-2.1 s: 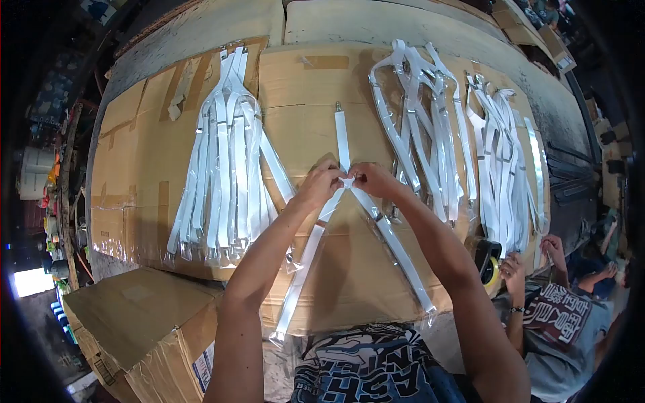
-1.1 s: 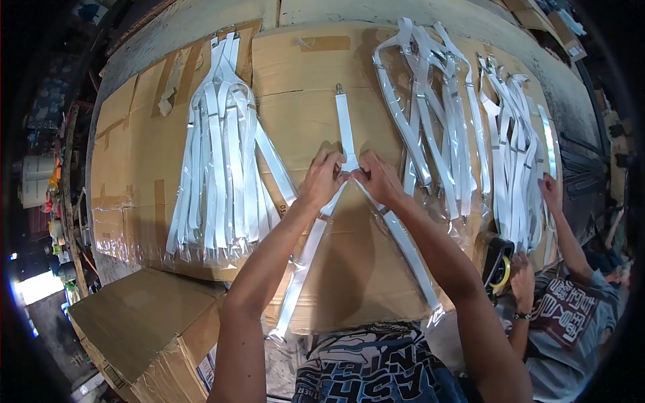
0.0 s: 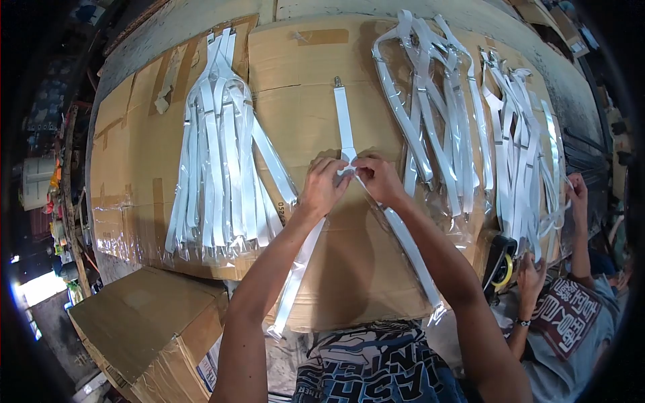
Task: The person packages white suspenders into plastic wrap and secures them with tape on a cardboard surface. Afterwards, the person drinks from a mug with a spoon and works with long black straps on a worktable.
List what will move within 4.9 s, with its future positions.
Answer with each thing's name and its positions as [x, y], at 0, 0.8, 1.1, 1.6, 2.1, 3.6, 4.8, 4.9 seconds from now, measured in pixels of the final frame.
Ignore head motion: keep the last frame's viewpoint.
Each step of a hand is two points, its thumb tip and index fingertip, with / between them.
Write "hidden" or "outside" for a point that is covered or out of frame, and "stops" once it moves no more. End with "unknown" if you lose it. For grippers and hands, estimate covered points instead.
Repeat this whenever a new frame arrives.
white Y-shaped suspenders in plastic wrap: [349, 165] [348, 164] [346, 163] [343, 161] [341, 161] [350, 136] [339, 133] [339, 133]
brown ceramic mug with spoon: hidden [239, 326] [239, 326] [239, 326] [239, 326] [239, 326] [236, 327] [235, 340]
left hand: [348, 175]/[344, 167] [348, 175]/[345, 173] [345, 179]/[347, 173] [341, 186]/[345, 173] [342, 187]/[343, 169] [264, 367]/[254, 363] [230, 341]/[248, 333] [230, 352]/[246, 345]
right hand: [359, 172]/[355, 167] [358, 177]/[354, 168] [357, 175]/[352, 169] [351, 170]/[349, 168] [348, 163]/[352, 158] [355, 132]/[364, 129] [343, 134]/[350, 130] [340, 135]/[347, 131]

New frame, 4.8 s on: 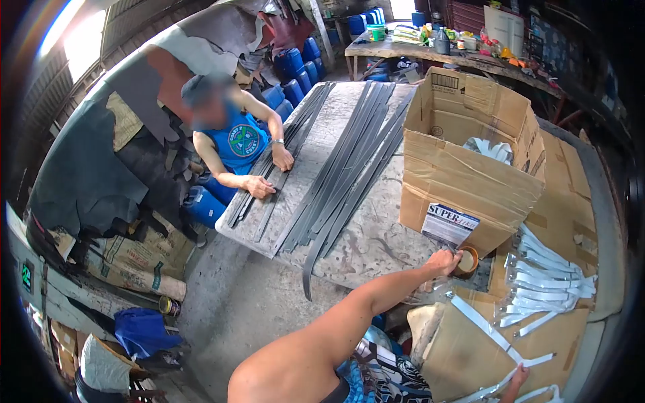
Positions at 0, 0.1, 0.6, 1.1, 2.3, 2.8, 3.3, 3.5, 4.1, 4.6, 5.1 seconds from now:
brown ceramic mug with spoon: [466, 261] [467, 261] [463, 268] [462, 291] [461, 379] [466, 384] [487, 397] [486, 397] [493, 394] [500, 392] [466, 341]
left hand: [462, 252]/[447, 264] [464, 253]/[450, 263] [459, 246]/[430, 256] [459, 262]/[431, 269] [451, 358]/[436, 332] [470, 362]/[410, 344] outside/[401, 364] outside/[388, 368] outside unknown

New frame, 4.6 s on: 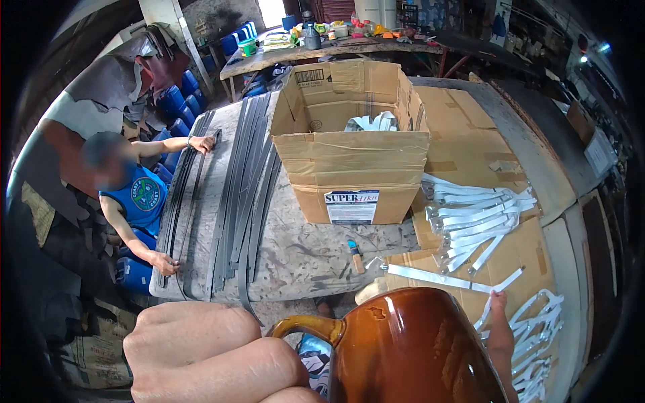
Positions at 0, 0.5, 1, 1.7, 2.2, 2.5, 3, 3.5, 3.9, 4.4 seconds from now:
brown ceramic mug with spoon: [411, 353] [375, 309] [365, 235] [377, 238] stops
left hand: outside/[285, 389] [340, 280]/[330, 264] [355, 230]/[349, 241] [371, 234]/[364, 245] [349, 254]/[345, 255] [311, 314]/[305, 319] [298, 344]/[292, 352] [300, 335]/[295, 336] [300, 346]/[296, 348] [302, 336]/[299, 337]

